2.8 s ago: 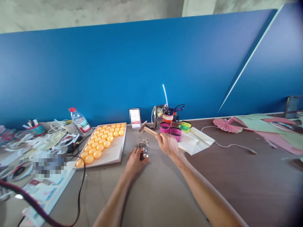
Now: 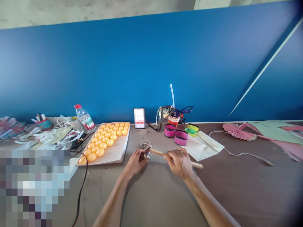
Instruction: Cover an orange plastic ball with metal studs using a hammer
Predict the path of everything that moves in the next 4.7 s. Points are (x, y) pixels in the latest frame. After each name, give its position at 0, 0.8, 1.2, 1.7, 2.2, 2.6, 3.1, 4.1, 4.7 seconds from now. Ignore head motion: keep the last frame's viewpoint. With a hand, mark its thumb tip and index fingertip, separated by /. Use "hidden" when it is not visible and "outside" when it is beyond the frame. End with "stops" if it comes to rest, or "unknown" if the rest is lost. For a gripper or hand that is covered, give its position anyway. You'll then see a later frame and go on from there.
metal-studded ball: (146, 156) (146, 158) (147, 159) (147, 158) (147, 158) (147, 158) (141, 149) (141, 154) (140, 153)
left hand: (146, 159)/(146, 154) (148, 162)/(146, 158) (149, 163)/(145, 159) (148, 163)/(146, 158) (149, 163)/(147, 159) (149, 164)/(147, 159) (140, 148)/(142, 144) (136, 146)/(145, 152) (135, 146)/(142, 149)
right hand: (167, 155)/(168, 159) (167, 155)/(168, 160) (167, 155)/(169, 160) (167, 155)/(168, 160) (168, 155)/(169, 159) (167, 156)/(168, 160) (171, 152)/(171, 154) (164, 157)/(164, 159) (165, 156)/(165, 158)

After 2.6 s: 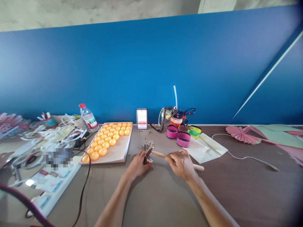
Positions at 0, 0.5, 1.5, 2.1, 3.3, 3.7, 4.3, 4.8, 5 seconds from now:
metal-studded ball: (149, 159) (143, 149) (143, 155) stops
left hand: (150, 165)/(149, 160) (142, 149)/(144, 145) (138, 147)/(146, 153) (137, 146)/(144, 150) (137, 146)/(144, 150) (136, 146)/(144, 150) (136, 146)/(144, 149) (139, 148)/(145, 149) (140, 148)/(145, 150)
right hand: (169, 157)/(170, 161) (173, 153)/(173, 155) (166, 158)/(166, 160) (167, 157)/(167, 160) stops

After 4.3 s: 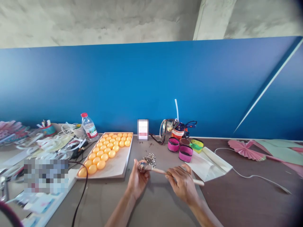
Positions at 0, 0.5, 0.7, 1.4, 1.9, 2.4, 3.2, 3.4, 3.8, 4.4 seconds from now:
wooden-handled hammer: (174, 175) (176, 173) (175, 173) (172, 179) (177, 175) (184, 191) (172, 200) (172, 204) (174, 203) (175, 201)
metal-studded ball: (143, 167) (144, 167) (144, 167) (145, 168) (143, 168) (147, 172) (140, 183) (141, 182) (141, 183) (142, 178)
left hand: (137, 160)/(145, 163) (140, 162)/(146, 164) (141, 163)/(146, 164) (141, 161)/(147, 163) (139, 161)/(146, 165) (145, 165)/(149, 168) (137, 173)/(142, 178) (140, 176)/(142, 173) (139, 175)/(141, 175) (140, 176)/(142, 173)
right hand: (170, 173)/(170, 177) (172, 172)/(172, 174) (171, 172)/(171, 175) (166, 178)/(167, 180) (168, 172)/(168, 172) (186, 195)/(180, 189) (167, 198)/(163, 195) (166, 202)/(163, 198) (167, 202)/(163, 196) (168, 199)/(165, 194)

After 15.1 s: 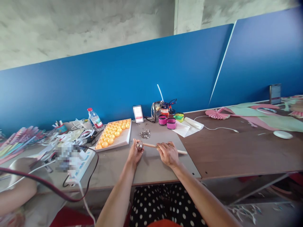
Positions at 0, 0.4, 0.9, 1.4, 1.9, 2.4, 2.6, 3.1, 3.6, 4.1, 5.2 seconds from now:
right hand: (159, 148)/(156, 145) (159, 148)/(157, 146) (159, 148)/(157, 146) (159, 148)/(157, 146) (159, 148)/(157, 146) (159, 147)/(157, 144) (160, 147)/(157, 144) (161, 146)/(159, 143) (163, 144)/(163, 140) (161, 146)/(160, 144) (156, 151)/(155, 146)

